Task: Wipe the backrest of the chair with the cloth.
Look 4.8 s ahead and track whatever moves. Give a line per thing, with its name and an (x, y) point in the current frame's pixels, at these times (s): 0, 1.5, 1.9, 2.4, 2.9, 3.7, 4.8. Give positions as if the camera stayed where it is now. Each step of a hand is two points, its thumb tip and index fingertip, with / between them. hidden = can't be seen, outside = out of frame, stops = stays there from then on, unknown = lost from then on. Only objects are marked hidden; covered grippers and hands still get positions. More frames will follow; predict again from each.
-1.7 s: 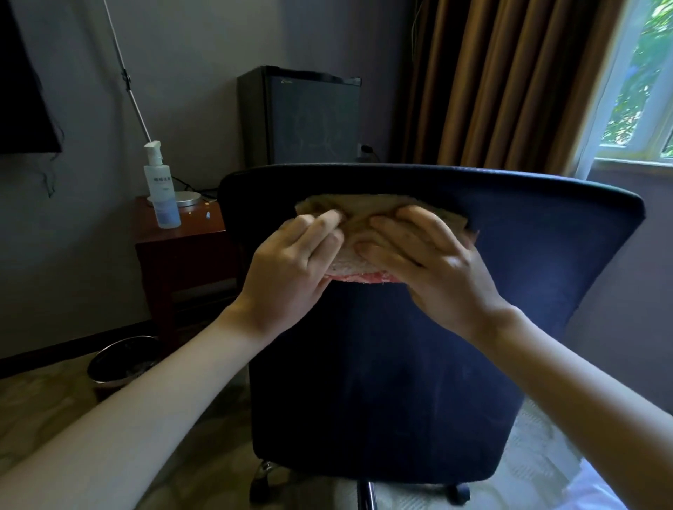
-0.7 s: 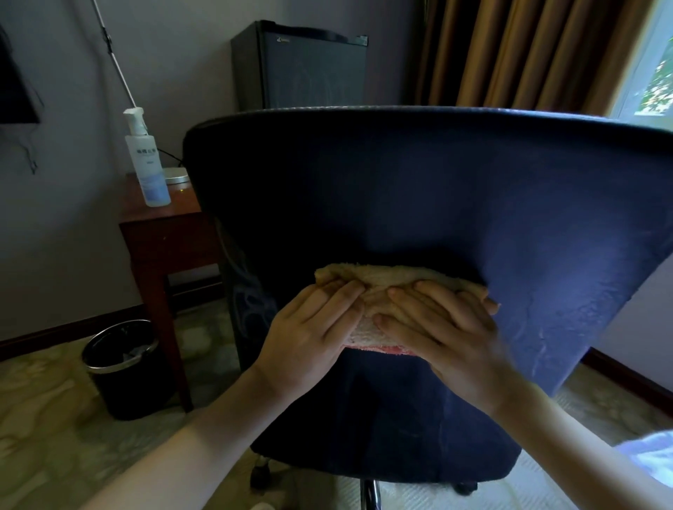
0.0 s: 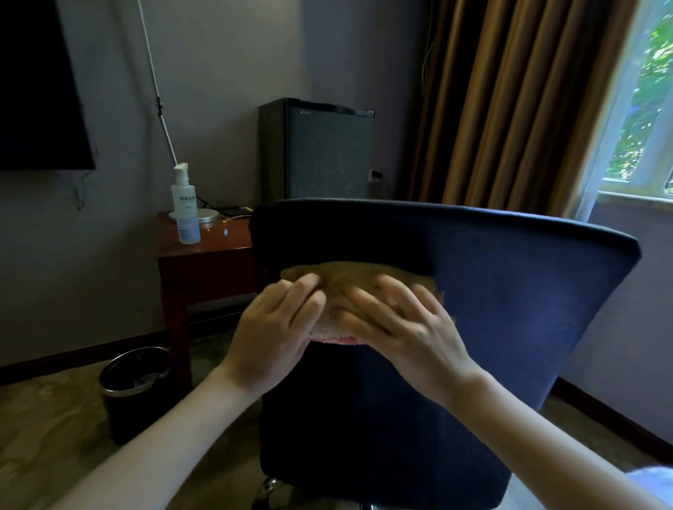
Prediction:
tan cloth with pink-red edge: (349, 300) (318, 329) (293, 266) (309, 346) (351, 362) (310, 262) (318, 386)
left hand: (319, 315)/(321, 293) (296, 348)/(295, 319) (264, 282)/(254, 255) (279, 357)/(277, 334) (328, 380)/(326, 350) (280, 277)/(270, 256) (289, 400)/(290, 378)
right hand: (366, 311)/(340, 304) (350, 361)/(313, 330) (302, 283)/(278, 269) (330, 373)/(300, 350) (382, 385)/(346, 362) (324, 277)/(296, 257) (337, 412)/(310, 385)

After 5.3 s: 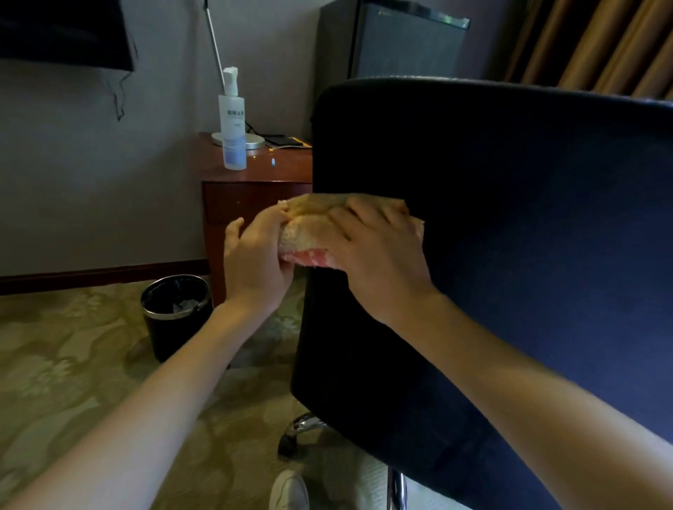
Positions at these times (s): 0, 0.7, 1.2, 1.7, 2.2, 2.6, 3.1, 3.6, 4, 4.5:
tan cloth with pink-red edge: (336, 229) (359, 381) (546, 355) outside (551, 352) (548, 396) outside (654, 367) (582, 408) outside
left hand: (292, 248)/(289, 219) (332, 395)/(329, 362) (475, 364)/(498, 328) (606, 242)/(669, 191) (487, 338)/(519, 316) (489, 392)/(519, 365) outside (599, 345)/(638, 344) (520, 390)/(549, 384) outside
right hand: (347, 267)/(323, 230) (369, 422)/(349, 393) (628, 408)/(558, 354) outside (602, 378)/(559, 352) (618, 426)/(554, 388) outside outside/(665, 362) (646, 436)/(585, 401) outside

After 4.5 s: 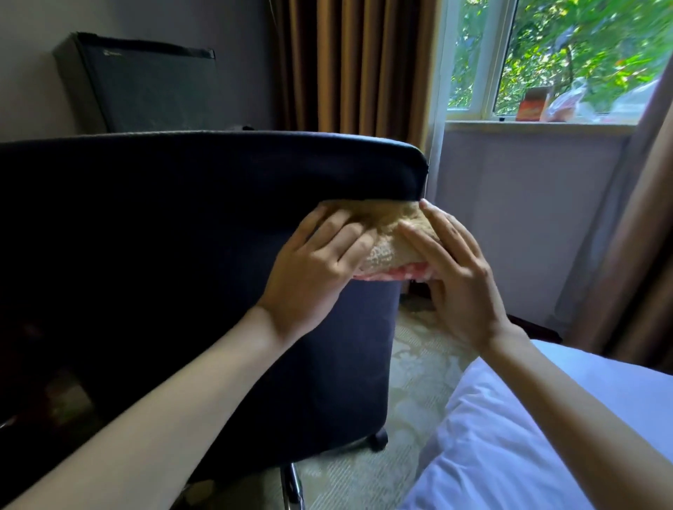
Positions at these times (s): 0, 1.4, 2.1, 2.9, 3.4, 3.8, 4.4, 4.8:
tan cloth with pink-red edge: (386, 239) (198, 292) (195, 373) (248, 440) (302, 281) (298, 346) (306, 440) (338, 405)
left hand: (347, 235)/(361, 232) (141, 317)/(154, 287) (156, 391)/(167, 369) (220, 483)/(229, 445) (237, 299)/(257, 274) (259, 349)/(273, 335) (278, 440)/(290, 428) (309, 401)/(324, 397)
right hand: (427, 250)/(409, 221) (266, 286)/(227, 274) (231, 368)/(209, 363) (277, 441)/(257, 427) (351, 282)/(313, 263) (348, 346)/(316, 327) (325, 446)/(318, 428) (372, 405)/(356, 392)

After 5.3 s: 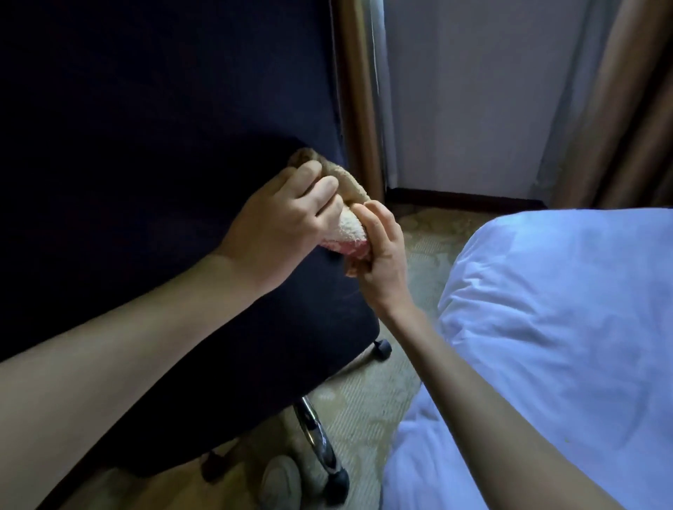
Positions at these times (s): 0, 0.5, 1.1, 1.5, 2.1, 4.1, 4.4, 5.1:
tan cloth with pink-red edge: (339, 206) (309, 355) (385, 285) (366, 299) (320, 365) hidden (279, 393) (153, 363)
left hand: (312, 195)/(322, 203) (290, 350)/(294, 344) (374, 281)/(378, 277) (362, 296)/(367, 288) (311, 369)/(315, 362) unknown
right hand: (355, 259)/(352, 205) (310, 370)/(317, 342) (386, 307)/(393, 280) (368, 334)/(375, 297) (336, 393)/(332, 354) unknown

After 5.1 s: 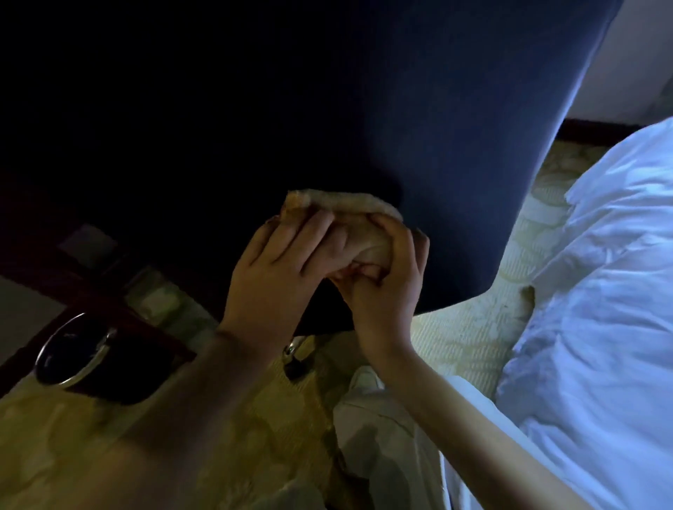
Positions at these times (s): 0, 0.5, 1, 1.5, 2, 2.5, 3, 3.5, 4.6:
tan cloth with pink-red edge: (350, 229) (138, 249) (194, 312) (284, 327) (359, 331) (320, 289) (354, 318) (377, 335) (316, 244)
left hand: (323, 250)/(335, 222) (179, 306)/(122, 271) (222, 344)/(199, 328) (286, 345)/(276, 337) (362, 360)/(351, 339) (307, 314)/(298, 295) (336, 329)/(332, 317) (357, 353)/(363, 341) (276, 269)/(278, 251)
right hand: (352, 264)/(370, 219) (152, 257)/(114, 229) (197, 320)/(196, 320) (312, 327)/(281, 332) (381, 343)/(359, 338) (362, 289)/(325, 284) (392, 318)/(366, 314) (399, 345)/(386, 333) (372, 230)/(323, 238)

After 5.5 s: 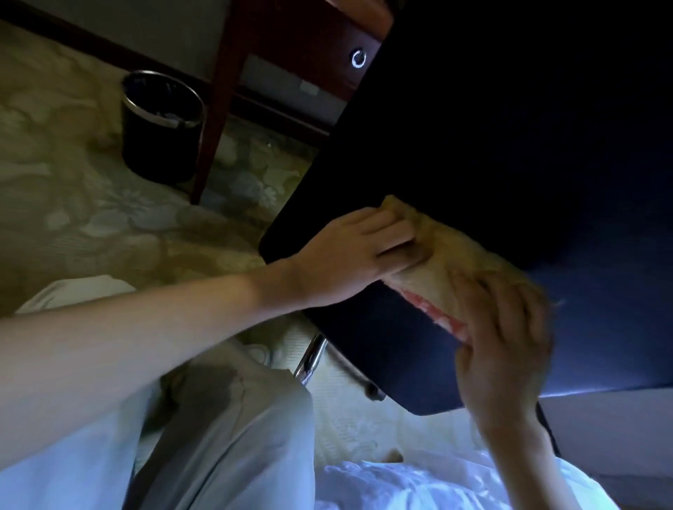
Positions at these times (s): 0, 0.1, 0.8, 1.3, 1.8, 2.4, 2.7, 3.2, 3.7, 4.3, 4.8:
tan cloth with pink-red edge: (450, 268) (519, 231) (439, 254) (324, 308) (336, 288) (571, 277) outside outside (424, 283) outside (530, 347)
left hand: (399, 243)/(420, 242) (456, 206)/(479, 204) (401, 235)/(418, 224) (302, 295)/(317, 286) (301, 285)/(322, 265) (454, 253)/(526, 203) (655, 158)/outside (548, 116)/outside (357, 290)/(410, 279) outside (496, 319)/(516, 321)
right hand: (487, 335)/(469, 274) (556, 316)/(547, 242) (456, 284)/(450, 258) (343, 327)/(331, 310) (357, 319)/(349, 293) (657, 349)/(657, 282) outside outside (419, 346)/(433, 295) outside (541, 383)/(550, 354)

